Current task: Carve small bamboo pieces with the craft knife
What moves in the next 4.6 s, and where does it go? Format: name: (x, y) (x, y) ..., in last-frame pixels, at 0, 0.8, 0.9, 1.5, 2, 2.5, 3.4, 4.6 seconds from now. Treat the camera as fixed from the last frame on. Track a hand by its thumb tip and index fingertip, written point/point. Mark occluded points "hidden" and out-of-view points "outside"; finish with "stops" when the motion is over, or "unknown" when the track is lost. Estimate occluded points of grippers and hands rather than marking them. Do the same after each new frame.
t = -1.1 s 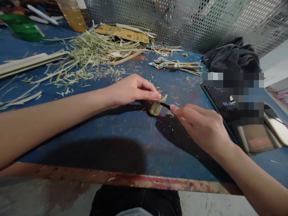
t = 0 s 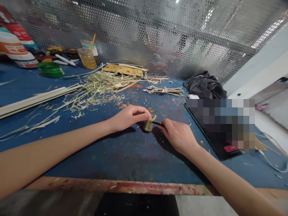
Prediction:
small carved bamboo piece: (148, 125) (147, 124) (148, 121) (145, 115) (147, 115) (148, 116) stops
purple and black craft knife: (160, 124) (227, 100) (205, 103) (164, 124) (160, 124) stops
left hand: (152, 116)/(151, 121) (149, 133)/(144, 124) (151, 127)/(143, 120) (153, 120)/(147, 126) (151, 118)/(143, 128) (150, 118)/(146, 124) stops
right hand: (159, 127)/(163, 128) (216, 107)/(212, 102) (202, 106)/(199, 102) (165, 128)/(160, 127) (163, 129)/(160, 126) (164, 128)/(162, 127) stops

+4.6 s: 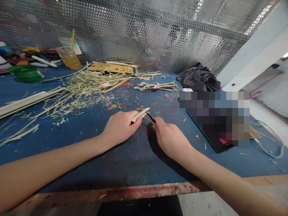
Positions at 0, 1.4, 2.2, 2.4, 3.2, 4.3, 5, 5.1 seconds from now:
right hand: (158, 126)/(155, 127) (158, 126)/(153, 119) (158, 126)/(152, 117) (157, 126)/(152, 117) (158, 129)/(154, 122) (156, 127)/(149, 117) stops

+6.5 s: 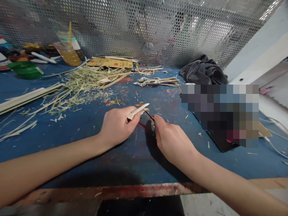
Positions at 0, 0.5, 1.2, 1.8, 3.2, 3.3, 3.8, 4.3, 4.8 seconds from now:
small carved bamboo piece: (138, 112) (133, 108) (136, 109) (110, 89) (143, 140) (143, 141) (130, 166) (137, 143) (132, 148)
purple and black craft knife: (153, 119) (154, 115) (152, 117) (153, 124) (176, 121) stops
left hand: (140, 114)/(132, 123) (137, 111)/(128, 125) (140, 112)/(135, 125) (119, 98)/(120, 109) (144, 126)/(135, 140) (144, 126)/(135, 140) (142, 141)/(128, 157) (144, 120)/(130, 145) (144, 117)/(134, 156)
right hand: (158, 127)/(153, 122) (158, 123)/(150, 110) (154, 124)/(148, 114) (159, 129)/(152, 117) (137, 151)/(148, 158) (138, 152)/(142, 164) (131, 185)/(131, 201) (132, 155)/(137, 166) (135, 168)/(136, 189)

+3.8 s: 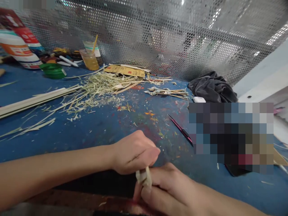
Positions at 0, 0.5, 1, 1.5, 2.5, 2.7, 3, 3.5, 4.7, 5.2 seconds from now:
small carved bamboo piece: (144, 176) (149, 153) (147, 158) (157, 132) (144, 142) (150, 156) (177, 112) outside hidden hidden
left hand: (159, 154)/(141, 166) (159, 131)/(141, 153) (161, 128)/(146, 166) (162, 125)/(162, 132) (151, 165)/(152, 143) (173, 197)/(151, 157) (205, 96)/(169, 119) outside/(242, 30) (210, 51)/(197, 64) unknown
right hand: (143, 198)/(143, 215) (145, 165)/(148, 177) (152, 180)/(150, 203) (156, 144)/(151, 158) (145, 173)/(139, 153) (134, 165)/(139, 166) (158, 123)/(168, 139) (240, 33)/(216, 68) (202, 74)/(194, 95) (251, 72)/(235, 105)

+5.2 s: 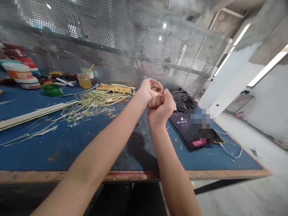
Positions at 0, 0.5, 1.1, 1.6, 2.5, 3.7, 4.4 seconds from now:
small carved bamboo piece: hidden (130, 115) (133, 128) (131, 129) (131, 131) (132, 142) (134, 124)

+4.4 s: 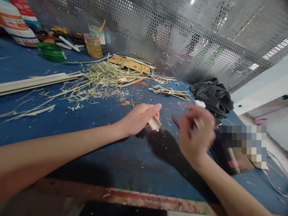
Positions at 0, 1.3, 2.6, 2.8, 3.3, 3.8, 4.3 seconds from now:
small carved bamboo piece: (155, 123) (165, 116) (174, 123) (175, 128) (175, 130) (176, 140) hidden
left hand: (162, 106)/(156, 123) (169, 119)/(174, 116) (172, 121)/(174, 121) (174, 128)/(173, 127) (170, 129)/(163, 139) (165, 144)/(165, 143) (163, 108)/(157, 119)
right hand: (177, 125)/(168, 121) (179, 119)/(178, 122) (178, 135)/(172, 121) (170, 133)/(166, 122) (177, 129)/(169, 123) (179, 122)/(177, 139) (161, 122)/(163, 128)

